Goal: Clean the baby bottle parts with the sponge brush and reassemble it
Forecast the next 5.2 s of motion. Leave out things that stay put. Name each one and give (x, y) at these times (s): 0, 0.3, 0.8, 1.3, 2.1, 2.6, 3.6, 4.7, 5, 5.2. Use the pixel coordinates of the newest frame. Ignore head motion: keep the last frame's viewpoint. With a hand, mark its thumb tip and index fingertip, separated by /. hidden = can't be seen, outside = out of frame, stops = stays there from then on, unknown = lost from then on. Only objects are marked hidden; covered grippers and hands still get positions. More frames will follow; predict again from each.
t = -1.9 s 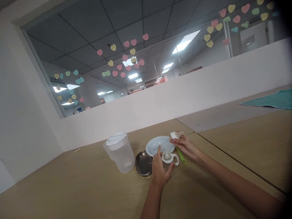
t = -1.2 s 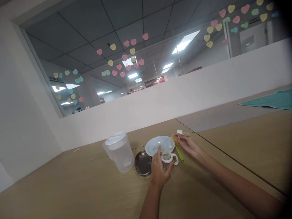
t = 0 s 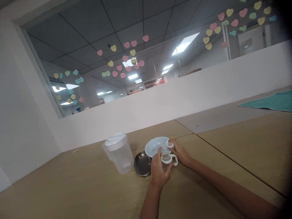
translucent plastic pitcher: (120, 153) (120, 153) (120, 153) (120, 153) (120, 153) (120, 153) (120, 153) hidden hidden (128, 145)
white bottle collar ring: (170, 144) (169, 142) (171, 142) (175, 141) (175, 143) (172, 145) (170, 146) (165, 151) hidden hidden
right hand: (170, 147)/(167, 142) (169, 145)/(168, 140) (170, 144)/(170, 140) (173, 142)/(177, 142) (174, 143)/(171, 138) (172, 147)/(165, 142) (169, 147)/(170, 148) (169, 146)/(168, 151) (170, 147)/(170, 154) (168, 152)/(172, 160)

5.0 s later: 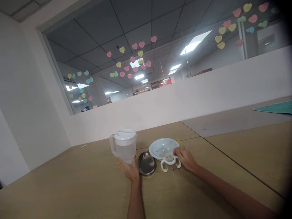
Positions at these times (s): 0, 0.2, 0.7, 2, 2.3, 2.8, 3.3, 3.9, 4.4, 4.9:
translucent plastic pitcher: hidden (132, 143) (142, 141) hidden (123, 149) (124, 152) stops
right hand: (175, 148)/(175, 156) (173, 153)/(176, 162) (174, 153)/(178, 162) (175, 152)/(179, 161) (175, 151)/(178, 159) (184, 151)/(187, 156) stops

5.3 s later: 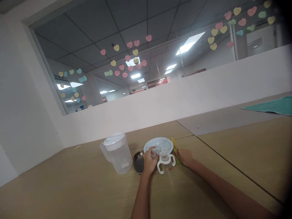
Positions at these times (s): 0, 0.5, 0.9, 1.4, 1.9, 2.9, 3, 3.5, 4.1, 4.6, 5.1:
yellow sponge brush with green handle: (176, 150) (176, 151) (183, 141) (160, 145) (156, 153) (166, 147) (166, 145) (171, 140) (170, 145) (166, 150) (167, 145)
clear silicone nipple with straw: (153, 155) (143, 154) (143, 148) (146, 147) hidden hidden hidden (141, 163) stops
clear bottle cap: hidden (156, 151) (156, 151) (156, 151) (156, 151) (156, 151) (156, 151) (156, 147) (152, 147) (151, 148) (142, 148)
left hand: (156, 155)/(156, 148) (150, 149)/(139, 145) (145, 148)/(137, 148) (148, 148)/(139, 146) unknown
right hand: (175, 152)/(179, 155) (179, 151)/(181, 152) (185, 144)/(185, 146) (170, 147)/(168, 145) (170, 150)/(167, 148) (180, 150)/(176, 145) (180, 150)/(175, 145) (180, 147)/(175, 142) (178, 151)/(172, 147) (180, 152)/(174, 150) (181, 148)/(175, 146)

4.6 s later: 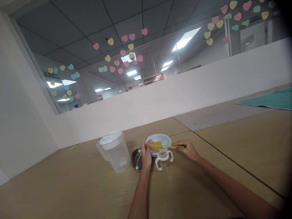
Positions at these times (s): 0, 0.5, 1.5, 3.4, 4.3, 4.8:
yellow sponge brush with green handle: (166, 147) (168, 140) (169, 141) (170, 141) (170, 138) (171, 137)
clear bottle cap: (149, 144) (139, 145) (139, 149) (139, 153) (137, 152) (137, 152)
left hand: (148, 143)/(146, 138) (140, 145)/(137, 142) (139, 152)/(142, 146) (139, 161)/(144, 156) (161, 149)/(162, 148) (161, 145)/(159, 146)
right hand: (178, 147)/(172, 145) (179, 143)/(172, 142) (180, 144)/(173, 142) (180, 145)/(174, 142) (181, 142)/(176, 139) (182, 142)/(176, 138)

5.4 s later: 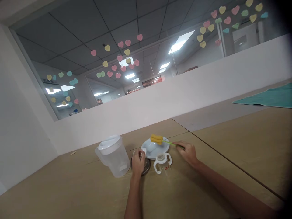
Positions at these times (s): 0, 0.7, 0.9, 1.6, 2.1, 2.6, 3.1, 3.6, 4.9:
baby bottle with white handles: (162, 162) (162, 162) (162, 162) (168, 160) (171, 162) (146, 151) (145, 153) (156, 151) (148, 154)
yellow sponge brush with green handle: (167, 142) (167, 142) (167, 141) (168, 141) (168, 140) (166, 142) (165, 148) (166, 150) (178, 144)
white bottle collar ring: (144, 151) (143, 161) (144, 162) (142, 165) stops
left hand: (143, 151)/(143, 152) (144, 162)/(143, 158) (144, 163)/(143, 159) (173, 164)/(165, 153) (178, 169)/(171, 155) (151, 152)/(142, 145) (146, 155)/(147, 148) (156, 155)/(161, 151) (148, 155)/(137, 148)
right hand: (178, 146)/(172, 143) (178, 145)/(173, 143) (178, 145)/(173, 143) (179, 145)/(173, 142) (179, 144)/(175, 141) (177, 143)/(175, 142) (180, 146)/(175, 147) (178, 149)/(172, 150) (184, 149)/(182, 147)

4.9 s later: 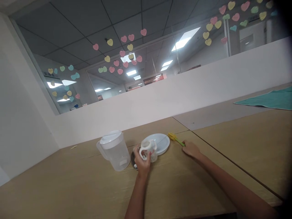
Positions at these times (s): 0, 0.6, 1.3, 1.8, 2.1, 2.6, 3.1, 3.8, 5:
baby bottle with white handles: (149, 150) (162, 158) (161, 160) stops
yellow sponge brush with green handle: (178, 141) (175, 152) (176, 155) stops
clear silicone nipple with straw: (138, 160) (138, 160) (139, 155) (137, 146) (139, 142) (149, 148) stops
thin wire straw brush: (155, 145) (155, 145) (155, 145) (155, 145) (155, 145) (154, 142) (146, 131) (144, 138) (140, 143)
left hand: (149, 151)/(138, 144) (164, 160)/(155, 145) (140, 159)/(142, 157) (137, 151)/(139, 151) (141, 143)/(141, 144) (149, 147)/(151, 146) stops
right hand: (184, 147)/(182, 145) (179, 156)/(182, 157) (175, 150)/(182, 158) (175, 148)/(180, 154) (168, 136)/(171, 142) (159, 142)/(158, 143) (148, 137)/(145, 132) (146, 140)/(145, 141) (148, 141)/(145, 143)

